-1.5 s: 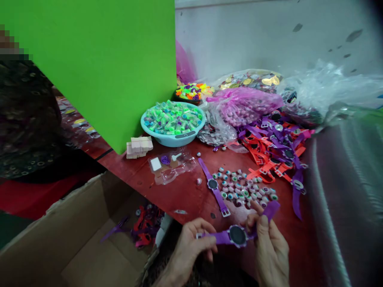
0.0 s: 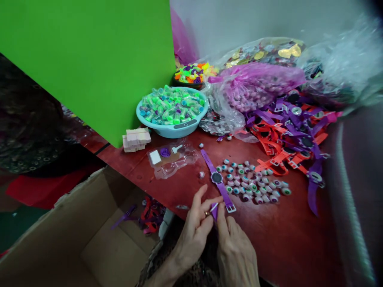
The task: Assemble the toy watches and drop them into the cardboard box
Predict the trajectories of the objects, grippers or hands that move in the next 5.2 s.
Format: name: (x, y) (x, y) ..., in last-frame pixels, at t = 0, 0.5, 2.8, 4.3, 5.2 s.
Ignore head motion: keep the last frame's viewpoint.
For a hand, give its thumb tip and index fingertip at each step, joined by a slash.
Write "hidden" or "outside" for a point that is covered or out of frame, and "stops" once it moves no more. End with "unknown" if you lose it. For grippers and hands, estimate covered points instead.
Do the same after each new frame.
purple toy watch: (214, 215) (221, 226) hidden hidden hidden
pink bag of toy eyeballs: (259, 88) (259, 88) (259, 88) (259, 88) (254, 71)
pile of toy watches: (288, 136) (288, 136) (290, 131) (304, 127) (271, 125)
left hand: (213, 216)/(207, 188) (218, 231)/(210, 197) (237, 171)/(244, 154) (268, 130)/(273, 123) (249, 93)/(255, 83)
right hand: (227, 228)/(221, 200) (219, 222)/(217, 217) (274, 115)/(283, 108) (277, 101)/(283, 94) (277, 96)/(280, 92)

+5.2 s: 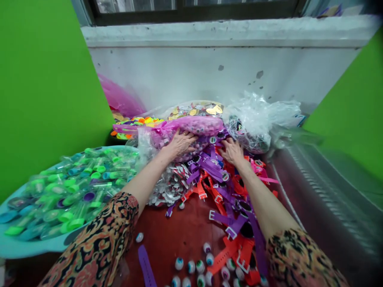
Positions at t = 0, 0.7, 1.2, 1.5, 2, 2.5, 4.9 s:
pink bag of toy eyeballs: (191, 132) (190, 131) (187, 130) (188, 129) (188, 130) (187, 128) (174, 137)
pile of toy watches: (224, 187) (230, 188) (236, 193) (237, 192) (238, 190) (235, 192) (230, 171)
left hand: (195, 148)/(198, 138) (194, 147)/(196, 137) (193, 145)/(196, 134) (193, 145)/(196, 135) (193, 145)/(197, 134) (193, 145)/(196, 134) (206, 139)/(212, 141)
right hand: (220, 149)/(221, 144) (220, 150)/(222, 145) (239, 157)/(242, 156) unknown

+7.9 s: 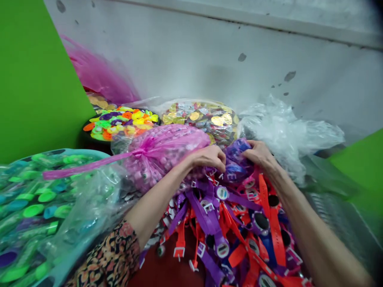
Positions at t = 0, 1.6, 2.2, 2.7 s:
pink bag of toy watches: (237, 158) (247, 154) (243, 154) (239, 151)
left hand: (223, 168)/(221, 168) (236, 156)/(241, 158) (220, 140)/(228, 140) (235, 178)/(231, 165)
right hand: (240, 156)/(236, 150) (253, 173)/(254, 169) (240, 170)/(234, 166) (239, 151)/(241, 151)

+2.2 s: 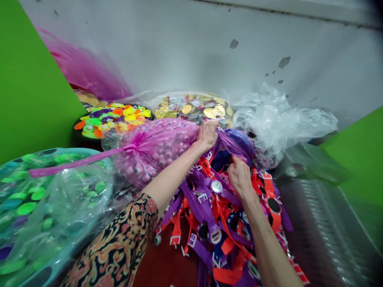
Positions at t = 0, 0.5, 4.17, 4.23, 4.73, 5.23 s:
pile of toy watches: (224, 219) (232, 218) (233, 228) (232, 228) (236, 237) hidden
pink bag of toy watches: (235, 146) (232, 143) (250, 156) stops
left hand: (213, 133)/(221, 132) (228, 170)/(224, 158) (228, 199)/(226, 188) (228, 200)/(226, 190) unknown
right hand: (233, 162)/(227, 158) (232, 143)/(235, 143) (217, 219)/(232, 192) (220, 223)/(232, 196) (226, 196)/(230, 196) unknown

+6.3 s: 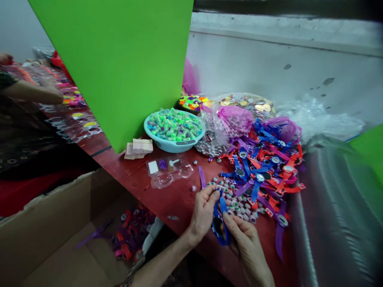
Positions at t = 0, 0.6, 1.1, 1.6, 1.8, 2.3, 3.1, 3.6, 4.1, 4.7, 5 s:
purple toy watch: (203, 180) (203, 180) (203, 180) (203, 180) (203, 180) (203, 180) (203, 180) (203, 180) (207, 193) (217, 197) (216, 202)
blue toy watch: (219, 224) (229, 225) (236, 223) (245, 234) (240, 225) (243, 224) (247, 223) (237, 214) (187, 199) (204, 207) hidden
left hand: (222, 191)/(225, 194) (231, 206)/(239, 215) (237, 213)/(244, 218) (257, 234)/(252, 234) (250, 235)/(242, 225) (251, 229)/(242, 222) (255, 227)/(244, 222) (242, 216)/(233, 216) (194, 193)/(190, 194) (196, 206)/(201, 209) (212, 201)/(212, 197)
right hand: (224, 216)/(222, 229) (234, 209)/(230, 216) (276, 215)/(268, 215) (276, 210)/(280, 222) (271, 210)/(279, 221) (267, 206)/(279, 222) (271, 208)/(284, 223) (266, 208)/(257, 214) (211, 202)/(212, 202) (219, 207)/(224, 200) (206, 217)/(209, 211)

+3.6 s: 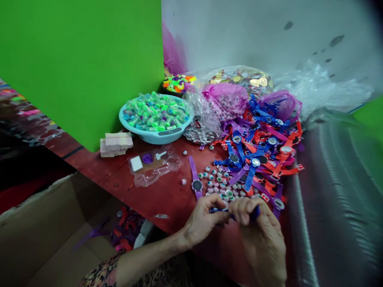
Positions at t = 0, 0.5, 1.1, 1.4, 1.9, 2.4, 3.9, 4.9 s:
purple toy watch: (197, 186) (197, 186) (206, 192) (205, 198) (218, 214) (229, 223) (216, 222) (211, 223)
blue toy watch: (227, 211) (173, 196) (194, 202) hidden hidden hidden hidden hidden
left hand: (234, 213)/(224, 212) (180, 189)/(177, 191) (184, 203)/(190, 206) (199, 200)/(201, 192) (213, 211)/(214, 195) (217, 226)/(220, 214) (213, 207)/(219, 186) (206, 214)/(213, 181)
right hand: (260, 205)/(251, 212) (201, 196)/(203, 195) (207, 204)/(215, 194) (194, 216)/(198, 208) (237, 197)/(229, 190) (268, 210)/(256, 219) (219, 212)/(212, 224) (211, 207)/(209, 200)

